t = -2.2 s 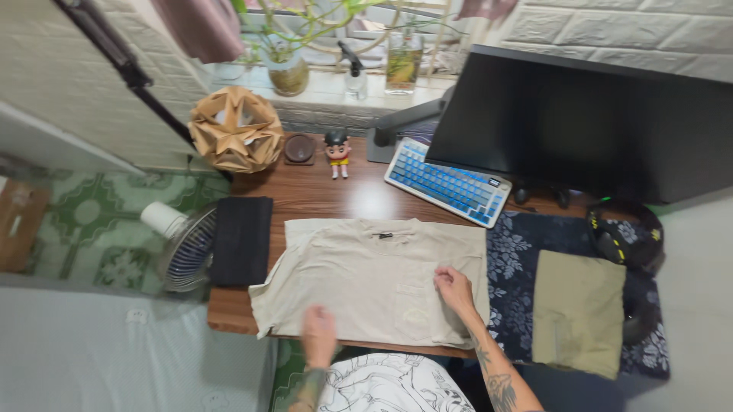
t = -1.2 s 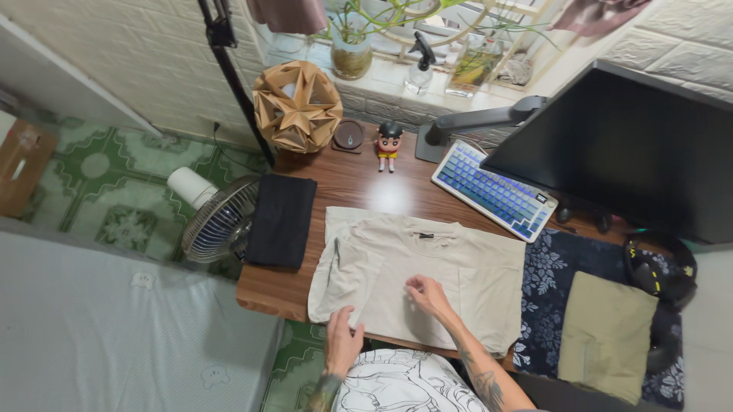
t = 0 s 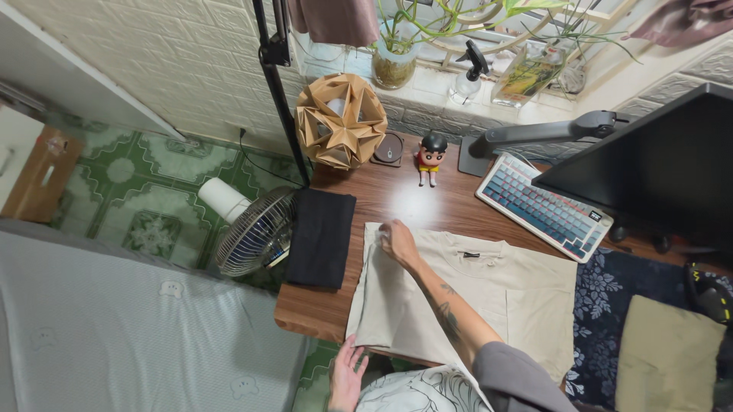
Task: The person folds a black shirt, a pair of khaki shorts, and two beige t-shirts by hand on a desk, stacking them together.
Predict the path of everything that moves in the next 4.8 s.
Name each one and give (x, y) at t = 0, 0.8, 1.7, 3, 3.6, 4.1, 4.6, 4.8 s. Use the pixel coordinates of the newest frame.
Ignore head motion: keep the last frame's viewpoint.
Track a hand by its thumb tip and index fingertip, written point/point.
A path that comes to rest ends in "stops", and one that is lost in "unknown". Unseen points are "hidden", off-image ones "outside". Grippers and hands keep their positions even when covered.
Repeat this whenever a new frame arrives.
plain beige t-shirt: (458, 303) (458, 303) (453, 303) (430, 297) stops
left hand: (349, 341)/(354, 334) (359, 341)/(346, 333) (503, 386)/(497, 370) (457, 347)/(442, 358) (448, 357)/(439, 350) (438, 357)/(438, 353) (439, 358)/(441, 355) (432, 357)/(437, 353)
right hand: (385, 237)/(379, 231) (441, 251)/(440, 250) (546, 306)/(557, 303) (451, 267)/(468, 267) (453, 273)/(455, 260) (450, 269)/(455, 256) (456, 259)/(459, 264) (453, 264)/(452, 258)

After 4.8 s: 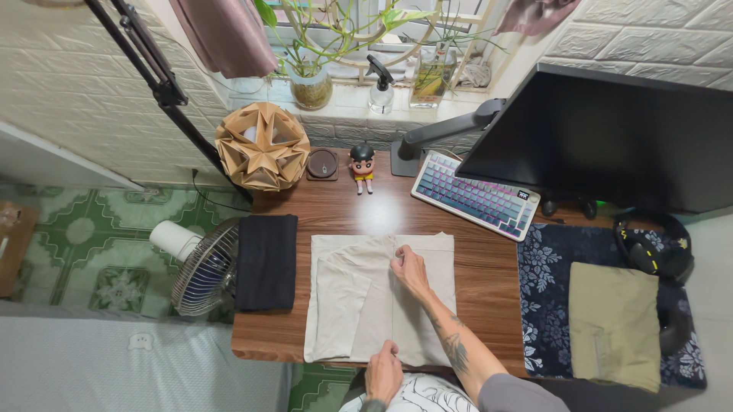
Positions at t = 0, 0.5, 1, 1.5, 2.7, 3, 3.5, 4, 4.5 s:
plain beige t-shirt: (380, 300) (382, 297) (407, 299) (409, 299) (412, 298) (413, 298) (413, 295) (417, 315) (419, 316)
left hand: (391, 356)/(396, 352) (322, 338)/(303, 329) (402, 351)/(403, 342) (407, 346)/(406, 345) (380, 362)/(387, 354) (391, 311)/(406, 293) (409, 310)/(418, 289) (391, 298)/(407, 317) (404, 332)/(398, 294)
right hand: (397, 262)/(397, 257) (385, 281)/(384, 285) (355, 277)/(376, 250) (369, 283)/(373, 279) (403, 357)/(408, 359) (422, 365)/(409, 354) (410, 345)/(408, 342) (415, 323)/(418, 328) (439, 297)/(445, 284)

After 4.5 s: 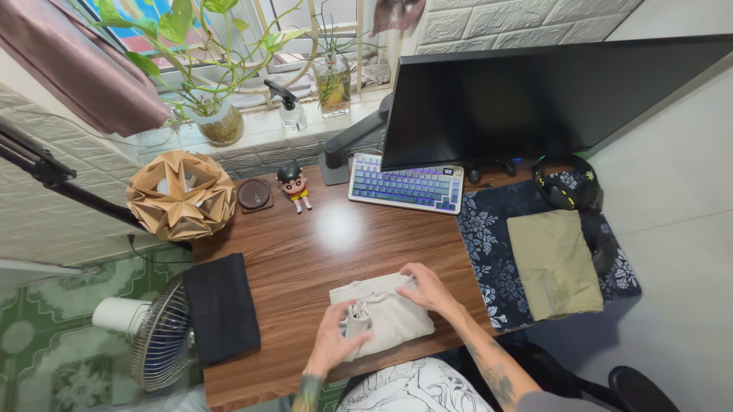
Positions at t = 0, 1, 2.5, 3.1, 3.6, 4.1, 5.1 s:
plain beige t-shirt: (381, 315) (381, 303) (378, 307) (384, 318) (332, 325) (203, 327) (194, 320)
left hand: (369, 335)/(356, 300) (342, 297)/(326, 298) (356, 316)/(335, 292) (354, 329)/(336, 308) (311, 355)/(306, 348) (222, 365)/(203, 362) (239, 344)/(205, 349)
right hand: (397, 290)/(400, 276) (415, 268)/(421, 275) (392, 305)/(407, 269) (417, 309)/(419, 290) (343, 279)/(350, 279) (227, 265)/(215, 278) (228, 268)/(230, 257)

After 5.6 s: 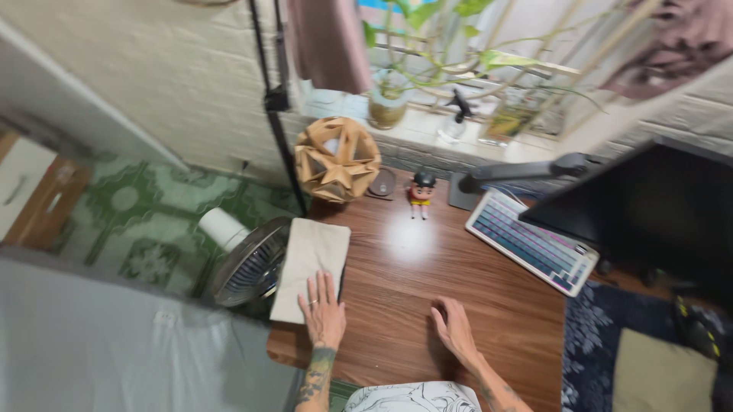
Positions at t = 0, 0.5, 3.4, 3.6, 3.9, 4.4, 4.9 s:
beige t-shirt with orange logo and brown collar: hidden hidden hidden outside outside (667, 389) (533, 350)
left hand: (345, 304)/(328, 273) (404, 366)/(406, 332) outside/(571, 396) outside outside (586, 363)/(581, 320) (504, 306)/(508, 297)
right hand: (432, 310)/(433, 300) (549, 384)/(562, 373) unknown

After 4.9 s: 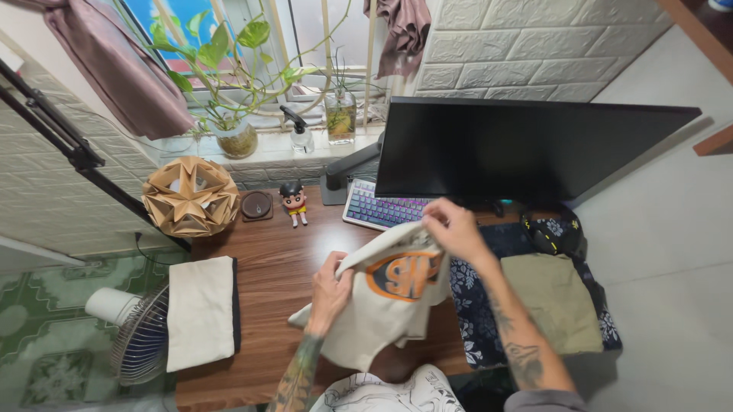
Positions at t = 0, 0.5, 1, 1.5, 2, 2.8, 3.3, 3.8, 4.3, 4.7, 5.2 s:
beige t-shirt with orange logo and brown collar: (378, 298) (358, 310) (359, 303) (375, 305) (376, 306) (416, 334) (421, 310) (418, 383) (376, 308) (374, 315) (374, 317)
left hand: (350, 272)/(352, 263) (360, 373)/(352, 360) (352, 331)/(345, 339) (381, 320)/(375, 323) (380, 327)/(384, 322) (399, 320)/(394, 289) (290, 334)/(297, 313) unknown
right hand: (424, 221)/(422, 214) (409, 333)/(408, 338) (373, 336)/(372, 354) (387, 313)/(382, 322) (401, 308)/(403, 316) (443, 313)/(439, 296) (624, 286)/(636, 302) (657, 261)/(671, 273) (450, 206)/(462, 212) (453, 296)/(463, 298) (458, 298)/(455, 300)

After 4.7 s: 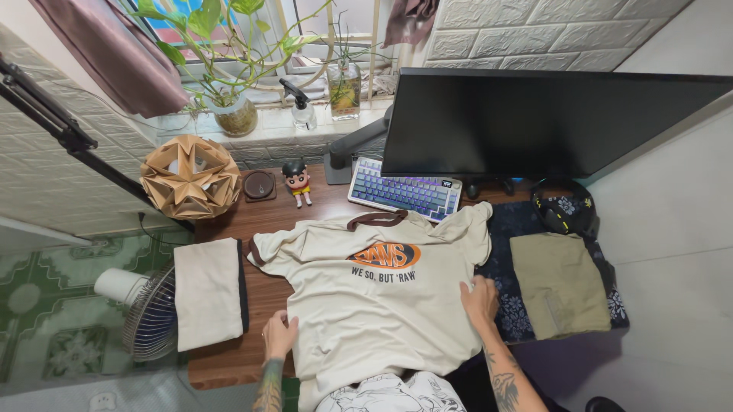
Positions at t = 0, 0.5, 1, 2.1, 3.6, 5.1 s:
beige t-shirt with orange logo and brown collar: (380, 300) (380, 302) (375, 301) (377, 241) (377, 288) (377, 302)
left hand: (295, 314)/(288, 310) (303, 293)/(308, 297) (248, 294)/(251, 288) (196, 244)/(188, 226) (272, 342)/(273, 342) (274, 368)/(273, 362)
right hand: (460, 281)/(470, 282) (465, 282)/(462, 284) (502, 262)/(497, 264) (554, 188)/(561, 189) (494, 312)/(492, 311) (493, 325)/(492, 322)

